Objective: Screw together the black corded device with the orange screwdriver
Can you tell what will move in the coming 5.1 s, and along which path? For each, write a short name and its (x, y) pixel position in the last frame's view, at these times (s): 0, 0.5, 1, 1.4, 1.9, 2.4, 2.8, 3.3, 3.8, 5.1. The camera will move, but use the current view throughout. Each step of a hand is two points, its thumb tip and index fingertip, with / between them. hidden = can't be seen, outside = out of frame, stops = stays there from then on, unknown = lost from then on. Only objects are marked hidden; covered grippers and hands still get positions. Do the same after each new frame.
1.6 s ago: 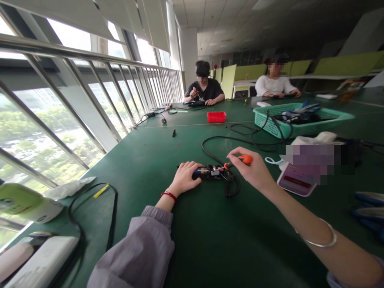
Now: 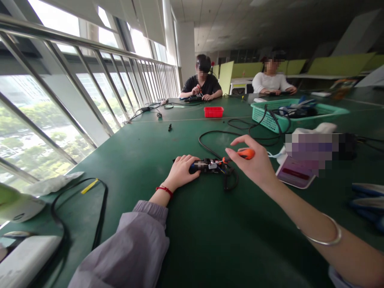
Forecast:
orange and black screwdriver: (241, 155) (242, 154) (237, 154) (239, 161) (238, 155) (235, 151) (235, 156) (239, 168) (240, 194) (244, 190)
black corded device: (202, 166) (203, 166) (201, 165) (201, 165) (201, 165) (200, 165) (200, 165) (201, 166) (194, 165) (197, 166)
left hand: (199, 172)/(200, 163) (200, 171)/(200, 163) (198, 171)/(197, 163) (199, 171)/(198, 163) (199, 171)/(197, 163) (198, 171)/(198, 163) (199, 171)/(198, 163) (199, 171)/(198, 163) (190, 171)/(190, 164) (194, 172)/(194, 165)
right hand: (228, 152)/(233, 150) (231, 154)/(234, 146) (226, 157)/(232, 142) (226, 158)/(230, 147) (228, 157)/(229, 147) (226, 161)/(233, 139) (227, 163)/(231, 142) (229, 167)/(230, 161) (233, 193)/(226, 190) (235, 192)/(229, 182)

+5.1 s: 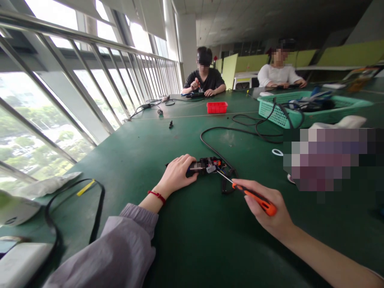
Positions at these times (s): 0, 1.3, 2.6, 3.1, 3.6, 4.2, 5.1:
orange and black screwdriver: (253, 196) (257, 186) (255, 188) (257, 187) (254, 181) (255, 188) (254, 187)
right hand: (243, 197)/(235, 186) (246, 184)/(255, 173) (244, 187)/(253, 171) (243, 185)/(248, 174) (243, 188)/(252, 169) (244, 185)/(249, 172) (244, 183)/(250, 171)

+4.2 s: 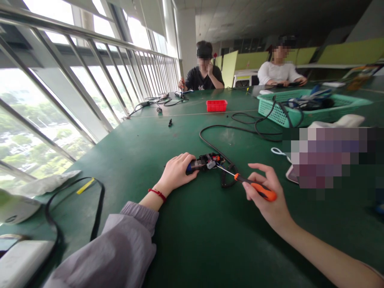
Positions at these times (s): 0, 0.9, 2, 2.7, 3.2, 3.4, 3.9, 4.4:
right hand: (243, 183)/(248, 170) (244, 181)/(249, 170) (242, 178)/(240, 176) (241, 178)/(246, 175) (243, 175)/(245, 174) (243, 176)/(247, 171) (250, 177)/(250, 181) (245, 180)/(246, 180)

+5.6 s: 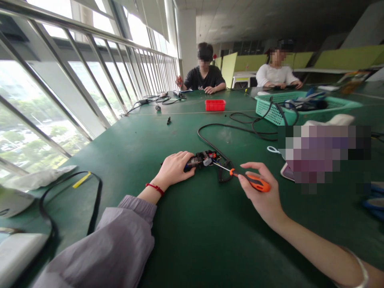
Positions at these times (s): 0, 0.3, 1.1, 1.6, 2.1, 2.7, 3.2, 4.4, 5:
orange and black screwdriver: (249, 179) (251, 179) (247, 173) (251, 176) (250, 179) (249, 179) (232, 199) (233, 199) (240, 180)
black corded device: (196, 160) (197, 160) (196, 159) (196, 160) (196, 160) (196, 160) (187, 161) (118, 155) (174, 154)
left hand: (193, 168)/(194, 159) (194, 168)/(193, 158) (194, 168)/(194, 159) (193, 168)/(193, 158) (193, 168)/(193, 159) (194, 168)/(193, 159) (183, 168)/(184, 159) (119, 159)/(117, 154) (174, 159)/(172, 150)
right hand: (238, 177)/(243, 171) (241, 175)/(244, 168) (240, 180)/(250, 163) (242, 176)/(252, 159) (240, 177)/(245, 166) (240, 176)/(242, 169) (224, 204)/(217, 197) (225, 205)/(215, 199) (229, 185)/(226, 172)

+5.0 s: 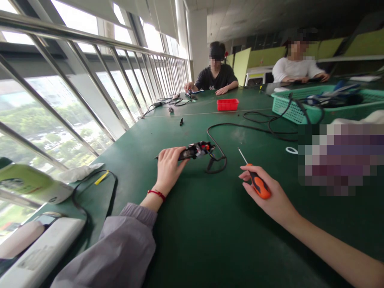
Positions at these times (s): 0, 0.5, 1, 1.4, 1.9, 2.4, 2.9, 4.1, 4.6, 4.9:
orange and black screwdriver: (256, 180) (246, 183) (246, 184) (246, 185) (247, 185) (246, 185) (246, 185) (249, 171) (236, 155) (228, 154)
black corded device: (188, 153) (210, 154) (208, 156) (208, 156) (208, 156) (208, 156) (208, 156) (208, 156) (209, 154) (208, 150)
left hand: (188, 158)/(186, 150) (208, 156)/(208, 147) (155, 154)/(160, 153) (158, 155)/(162, 146) (163, 156)/(169, 151) (168, 159)/(169, 160) (170, 157)/(174, 155) (175, 158)/(180, 158) (176, 157)/(178, 159) (189, 155)/(192, 156)
right hand: (244, 185)/(241, 171) (239, 194)/(233, 175) (239, 195)/(233, 176) (239, 195)/(233, 176) (238, 195)/(233, 177) (239, 194)/(233, 176) (239, 194)/(233, 177) (238, 178)/(235, 162) (228, 163)/(228, 152) (219, 161)/(222, 152)

